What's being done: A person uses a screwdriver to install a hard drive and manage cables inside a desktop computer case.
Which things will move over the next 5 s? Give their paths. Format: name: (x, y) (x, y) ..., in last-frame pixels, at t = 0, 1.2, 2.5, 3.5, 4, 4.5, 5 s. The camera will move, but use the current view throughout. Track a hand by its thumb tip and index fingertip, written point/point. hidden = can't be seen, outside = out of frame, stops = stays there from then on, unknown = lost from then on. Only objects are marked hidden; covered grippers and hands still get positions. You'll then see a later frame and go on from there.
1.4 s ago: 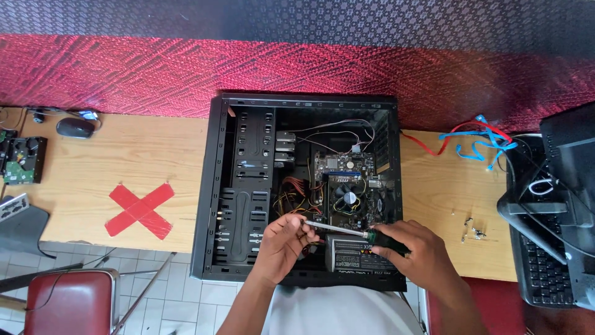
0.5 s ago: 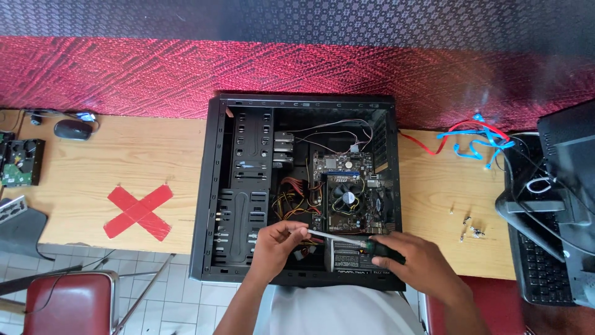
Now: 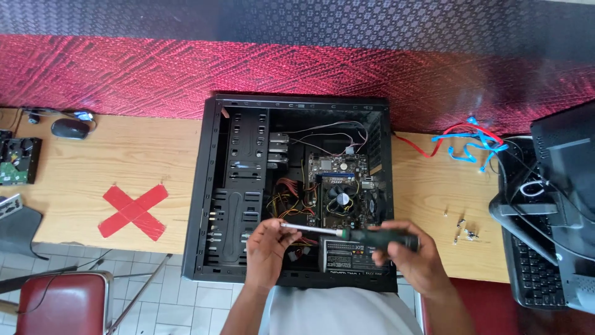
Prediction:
green-handled screwdriver: (348, 234) (395, 183) (391, 178) (308, 123) (296, 129) (287, 123) (244, 104)
small silver screw: (282, 224) (359, 144) (355, 139) (256, 117) (251, 128) (246, 125) (233, 121)
left hand: (274, 223)/(283, 226) (311, 173)/(310, 149) (301, 155)/(296, 137) (308, 154)/(299, 139) (306, 158)/(300, 138) (306, 157)/(300, 141) (299, 155)/(298, 142)
right hand: (391, 248)/(383, 229) (429, 202)/(412, 198) (425, 203)/(411, 199) (337, 128)/(355, 117) (313, 133)/(330, 120) (300, 132)/(315, 114) (248, 108)/(244, 86)

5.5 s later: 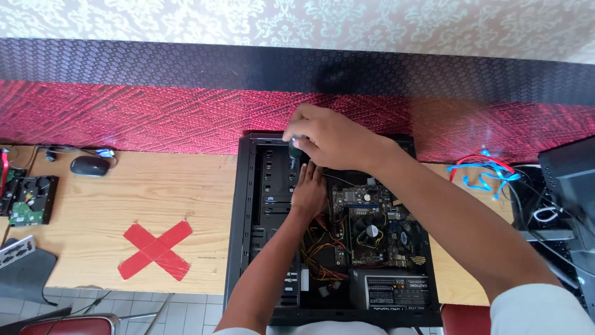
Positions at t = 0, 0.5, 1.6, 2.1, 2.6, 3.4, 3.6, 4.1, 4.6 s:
right hand: (299, 145)/(287, 141) (303, 147)/(291, 134) (297, 138)/(282, 123) (293, 142)/(289, 123) (308, 146)/(291, 137) (309, 138)/(294, 128) (311, 138)/(298, 126) (306, 141)/(305, 125) (290, 145)/(276, 140)

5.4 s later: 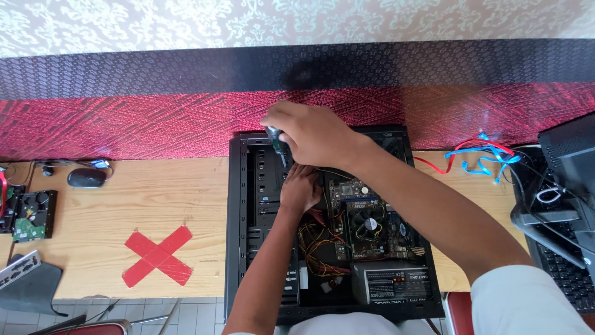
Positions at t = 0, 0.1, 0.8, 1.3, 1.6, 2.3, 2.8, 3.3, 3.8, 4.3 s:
right hand: (277, 138)/(266, 127) (280, 139)/(268, 128) (269, 141)/(280, 117) (287, 138)/(275, 128) (278, 135)/(285, 117) (284, 133)/(278, 124) (267, 138)/(284, 110) (281, 133)/(271, 135) (270, 136)/(276, 115) (288, 143)/(275, 134)

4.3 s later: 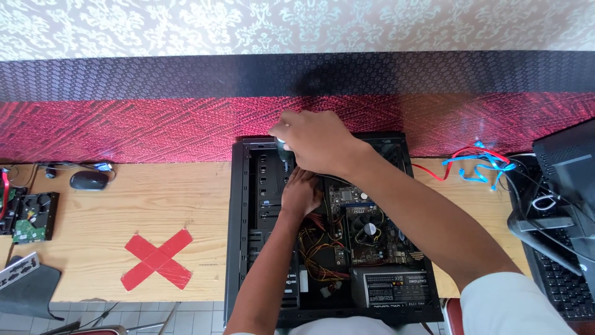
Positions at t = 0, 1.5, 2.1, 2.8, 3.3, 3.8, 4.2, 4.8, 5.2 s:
green-handled screwdriver: (284, 153) (290, 151) (287, 155) (286, 155) (287, 153) (287, 157) (285, 155) (297, 129) (396, 204)
left hand: (317, 191)/(317, 181) (318, 189)/(318, 177) (317, 191)/(318, 177) (316, 189)/(317, 178) (316, 190)/(317, 178) (315, 190)/(317, 175) (316, 190)/(316, 173) (318, 191)/(317, 178) (316, 183)/(309, 164)
right hand: (291, 146)/(278, 138) (278, 135)/(293, 120) (290, 148)/(278, 136) (276, 144)/(266, 131) (286, 146)/(277, 137) (277, 150)/(274, 133) (282, 142)/(273, 126) (311, 127)/(322, 104) (397, 256)/(392, 217)

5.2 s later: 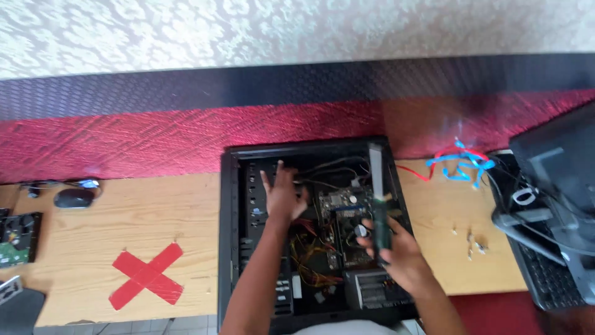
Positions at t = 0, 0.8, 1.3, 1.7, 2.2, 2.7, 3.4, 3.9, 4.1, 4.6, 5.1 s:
green-handled screwdriver: (379, 205) (422, 249) (415, 235) (414, 237) (414, 237) (414, 237) (414, 237) (414, 237) (414, 237) (424, 232) (406, 268)
small silver screw: hidden hidden hidden hidden (471, 242) (461, 231) (379, 251) (363, 257) (357, 268) (349, 265) (341, 261)
left hand: (304, 189)/(296, 171) (304, 199)/(301, 175) (304, 194)/(298, 179) (303, 193)/(297, 179) (302, 194)/(296, 180) (303, 192)/(296, 178) (389, 263)/(391, 244) (359, 262)/(361, 255) (356, 273)/(354, 269) (345, 268)/(351, 263) (335, 271)/(339, 263)
right hand: (384, 256)/(378, 218) (416, 283)/(428, 259) (413, 264)/(420, 241) (471, 255)/(475, 249) (469, 244)/(468, 239) (464, 236)/(464, 227) (385, 251)/(382, 259) (382, 262)/(366, 255) (414, 223)/(416, 212) (424, 249)/(421, 242) (442, 280)/(415, 261)

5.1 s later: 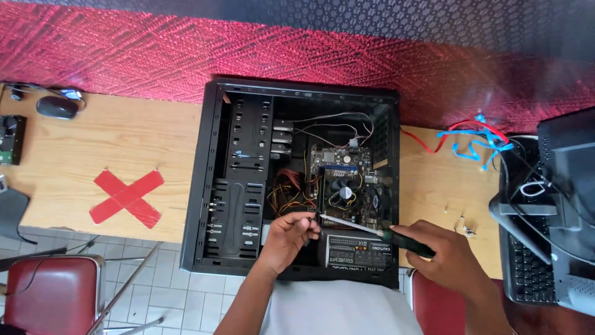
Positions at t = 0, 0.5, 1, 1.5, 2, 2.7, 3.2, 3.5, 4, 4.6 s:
green-handled screwdriver: (381, 234) (376, 237) (385, 247) (384, 232) (381, 221) (433, 91) (278, 95) (274, 97) (221, 87) (222, 86)
small silver screw: (316, 215) (315, 219) (328, 228) (319, 223) (324, 210) (342, 79) (229, 108) (226, 110) (212, 109) (216, 114)
left hand: (307, 223)/(314, 216) (311, 223)/(317, 215) (325, 231)/(331, 225) (316, 225)/(324, 221) (327, 217)/(326, 187) (287, 158)/(301, 134) (288, 156)/(297, 137) stops
right hand: (414, 252)/(392, 229) (401, 256)/(385, 230) (409, 264)/(398, 242) (433, 245)/(425, 225) (429, 229)/(417, 224) (511, 98)/(506, 87) (300, 85)/(307, 71) (293, 88)/(299, 72) (223, 90)/(203, 65) (230, 73)/(202, 66)

